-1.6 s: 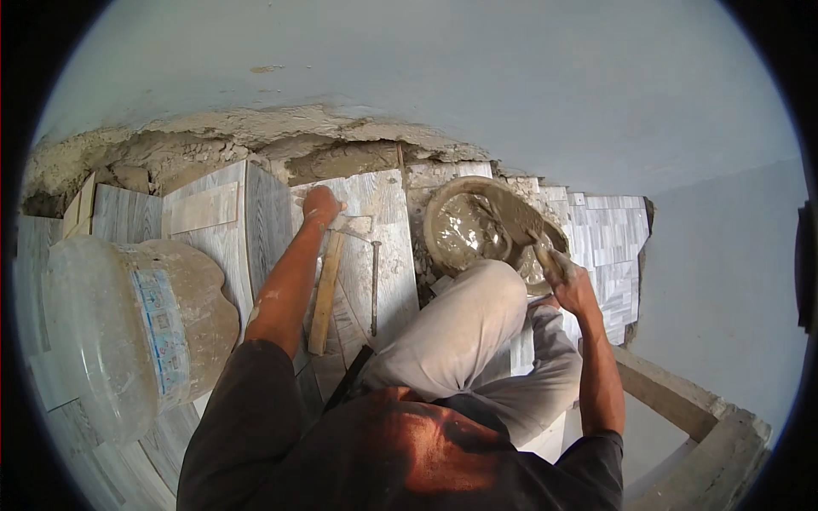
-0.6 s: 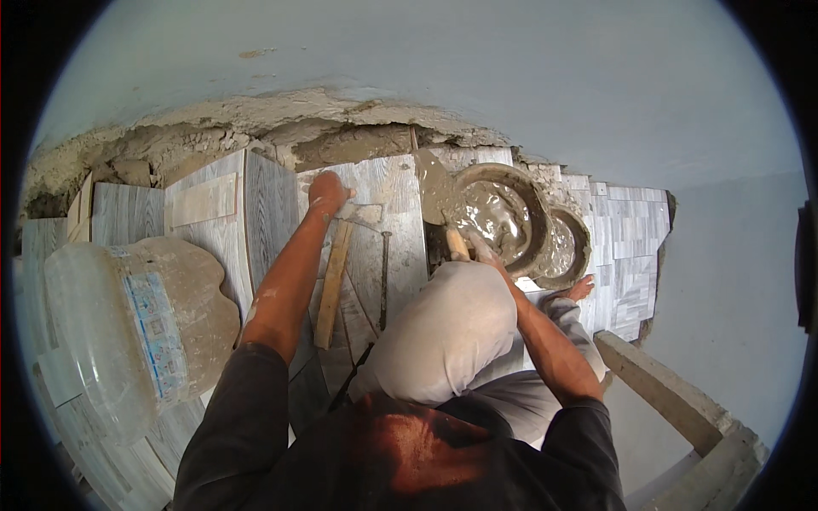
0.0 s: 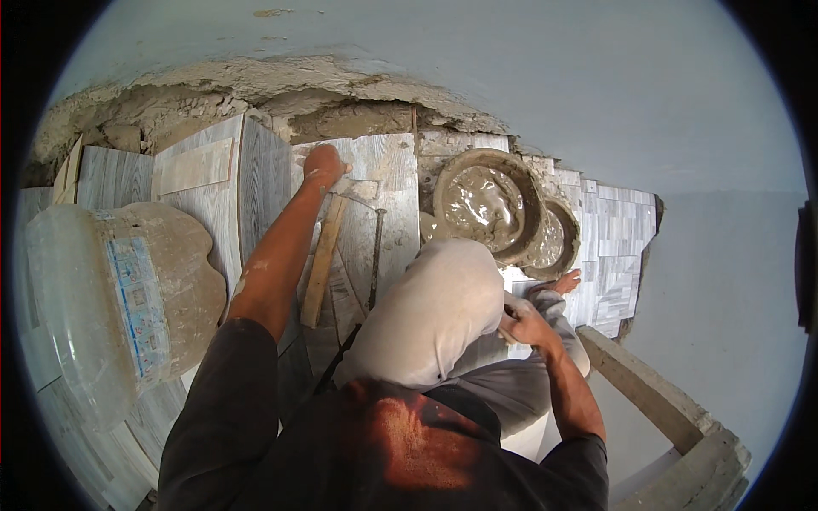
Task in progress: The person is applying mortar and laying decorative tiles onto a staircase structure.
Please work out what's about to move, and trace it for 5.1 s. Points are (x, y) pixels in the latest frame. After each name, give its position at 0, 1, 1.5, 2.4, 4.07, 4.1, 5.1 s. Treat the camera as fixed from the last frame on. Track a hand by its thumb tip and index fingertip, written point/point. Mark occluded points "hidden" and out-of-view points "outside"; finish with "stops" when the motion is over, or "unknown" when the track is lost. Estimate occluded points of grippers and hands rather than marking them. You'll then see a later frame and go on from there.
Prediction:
pointed trowel with wooden handle: hidden hidden (459, 186) (467, 176) (445, 149) (435, 145) (484, 173)
right hand: (493, 314)/(487, 291) (507, 321)/(500, 300) (481, 228)/(480, 210) (496, 212)/(481, 203) (442, 166)/(441, 170) (438, 164)/(437, 169) (517, 218)/(513, 194)

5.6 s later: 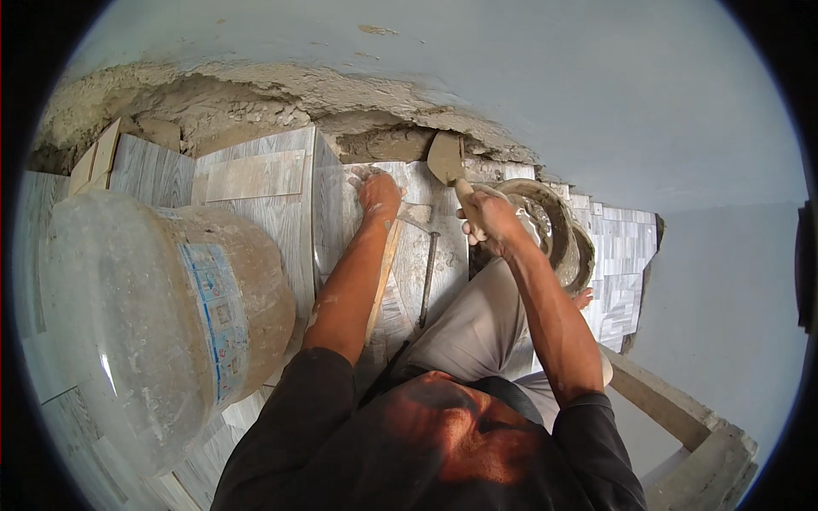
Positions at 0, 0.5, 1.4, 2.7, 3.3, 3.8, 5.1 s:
pointed trowel with wooden handle: (454, 175) (429, 176) (398, 173) (399, 172) (406, 173) (427, 170) (617, 318)
left hand: (399, 189)/(378, 179) (406, 191)/(370, 167) (386, 193)/(375, 175) (382, 189)/(379, 182) (370, 181)/(366, 173) (381, 187)/(369, 169) (385, 138)/(380, 135)
right hand: (472, 194)/(463, 195) (445, 186)/(438, 198) (424, 184)/(416, 194) (421, 180)/(411, 190) (435, 179)/(423, 177) (437, 178)/(442, 177) (632, 366)/(631, 344)

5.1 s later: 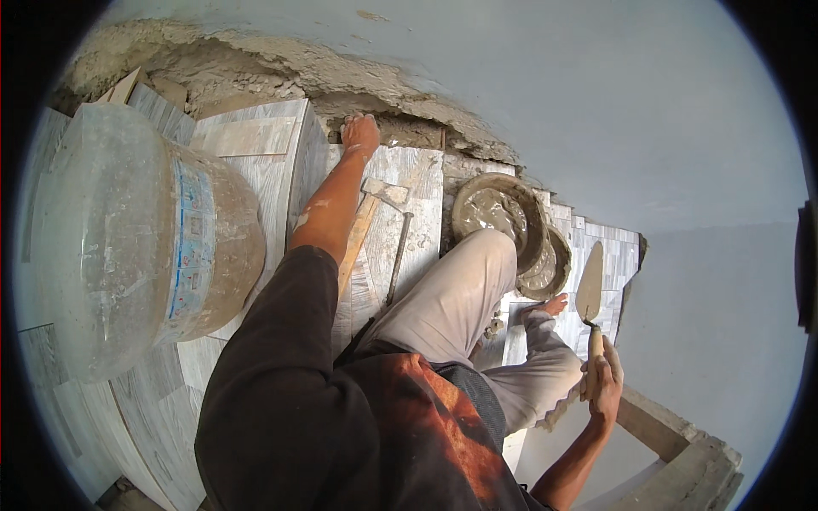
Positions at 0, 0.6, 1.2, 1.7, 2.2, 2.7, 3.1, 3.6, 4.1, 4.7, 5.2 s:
pointed trowel with wooden handle: (591, 310) (589, 306) (573, 291) (516, 183) (465, 159) (447, 151) (460, 170) (432, 163) (381, 144) (375, 143) (374, 142)
left hand: (376, 126)/(371, 123) (409, 133)/(403, 128) (540, 156)/(526, 156) (354, 171)/(352, 166) (359, 167)/(355, 166) (360, 167)/(356, 166) unknown
right hand: (605, 359)/(605, 339) (600, 358)/(600, 338) (577, 342)/(576, 329) (537, 238)/(539, 209) (482, 174)/(466, 155) (461, 167)/(443, 150) (484, 186)/(489, 176) (442, 166)/(453, 172) (394, 150)/(400, 147) (386, 140)/(400, 150) (384, 139)/(395, 136)

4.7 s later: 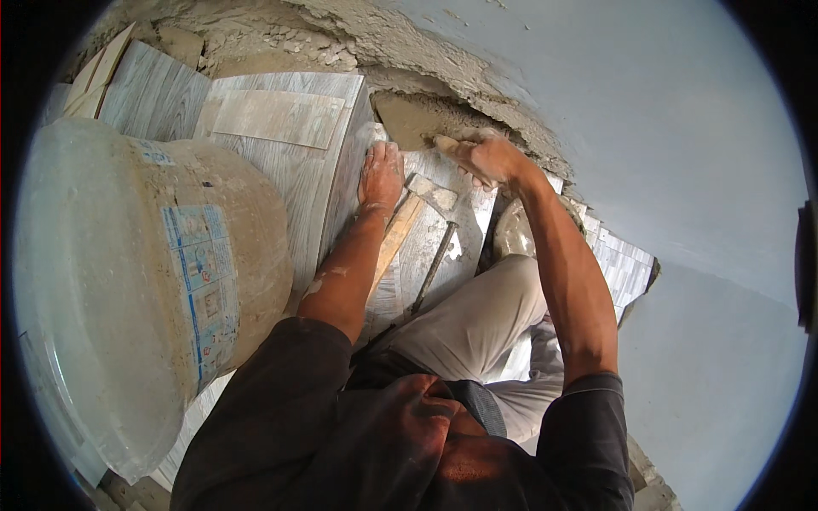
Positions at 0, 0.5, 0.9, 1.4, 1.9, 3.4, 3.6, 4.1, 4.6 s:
pointed trowel with wooden handle: (424, 132) (425, 128) (481, 154) (579, 287) (561, 302) stops
left hand: (401, 155)/(395, 151) (401, 154)/(394, 153) (403, 153)/(396, 151) (401, 145)/(395, 140) (390, 177)/(382, 160) (373, 318)/(346, 293) (372, 295)/(355, 272) (377, 247)/(373, 223) (395, 242)/(378, 229)
right hand: (444, 142)/(454, 149) (441, 137)/(450, 131) (505, 168)/(507, 162) (589, 301)/(593, 293) (597, 353)/(603, 345) (583, 358)/(585, 352) stops

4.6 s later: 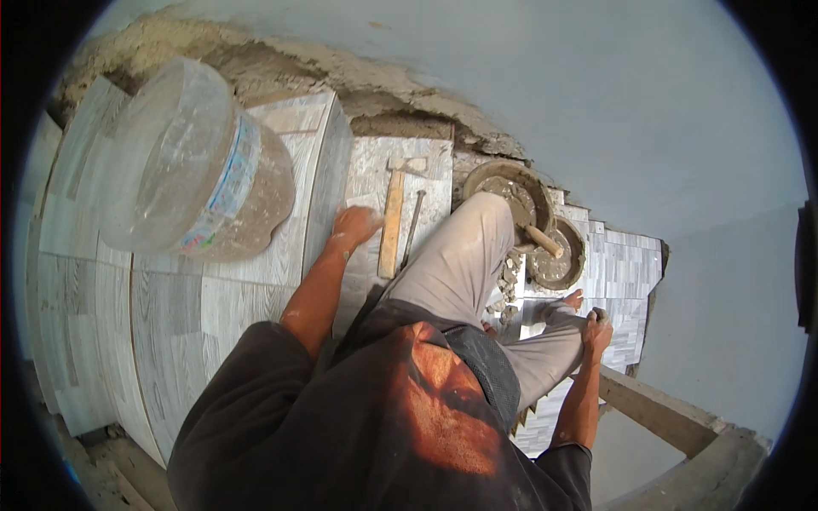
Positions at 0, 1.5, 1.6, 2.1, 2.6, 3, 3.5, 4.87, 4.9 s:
narrow wood-grain tile strip: hidden (482, 211) (470, 212) (459, 229) (468, 208) (467, 194) (458, 198) (473, 198) (472, 199)
left hand: (381, 219)/(368, 216) (424, 160)/(437, 154) (460, 193)/(467, 186) (481, 230)/(496, 228) (456, 203)/(480, 201) (446, 176)/(471, 181) (439, 180)/(461, 182) (428, 164)/(475, 186) (428, 165)/(474, 186)
right hand: (594, 311)/(595, 309) (557, 245)/(550, 231) (550, 252)/(543, 237) (514, 283)/(522, 261) (507, 260)/(523, 233) (500, 227)/(518, 193) (490, 223)/(496, 200) (514, 221)/(507, 208) (514, 222)/(507, 208)

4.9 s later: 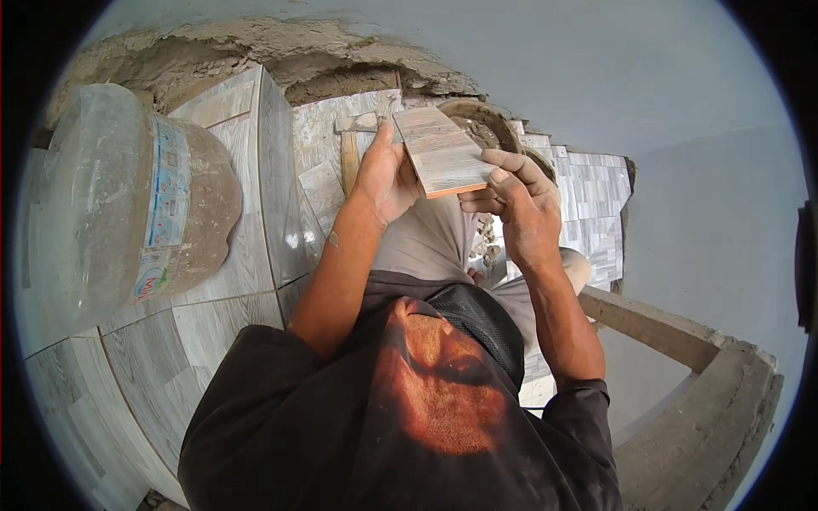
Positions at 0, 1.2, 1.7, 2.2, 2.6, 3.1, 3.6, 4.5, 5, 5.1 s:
narrow wood-grain tile strip: (440, 149) (453, 132) (451, 135) (498, 157) (508, 179) (501, 123) (388, 108) (344, 88) stops
left hand: (382, 121)/(438, 134) (415, 132)/(417, 124) (402, 133)/(409, 129) (476, 173)/(466, 166) (477, 181)/(479, 169) (421, 135)/(435, 138) (381, 114)/(380, 112) (341, 92)/(340, 95) (341, 91)/(346, 97) (341, 91)/(346, 98)
right hand: (498, 170)/(485, 155) (558, 167)/(544, 154) (543, 165)/(535, 147) (563, 164)/(577, 132) (549, 179)/(533, 146) (591, 130)/(594, 122) (476, 132)/(479, 121) (564, 231)/(564, 225) (553, 231)/(552, 226) (551, 231)/(549, 226)

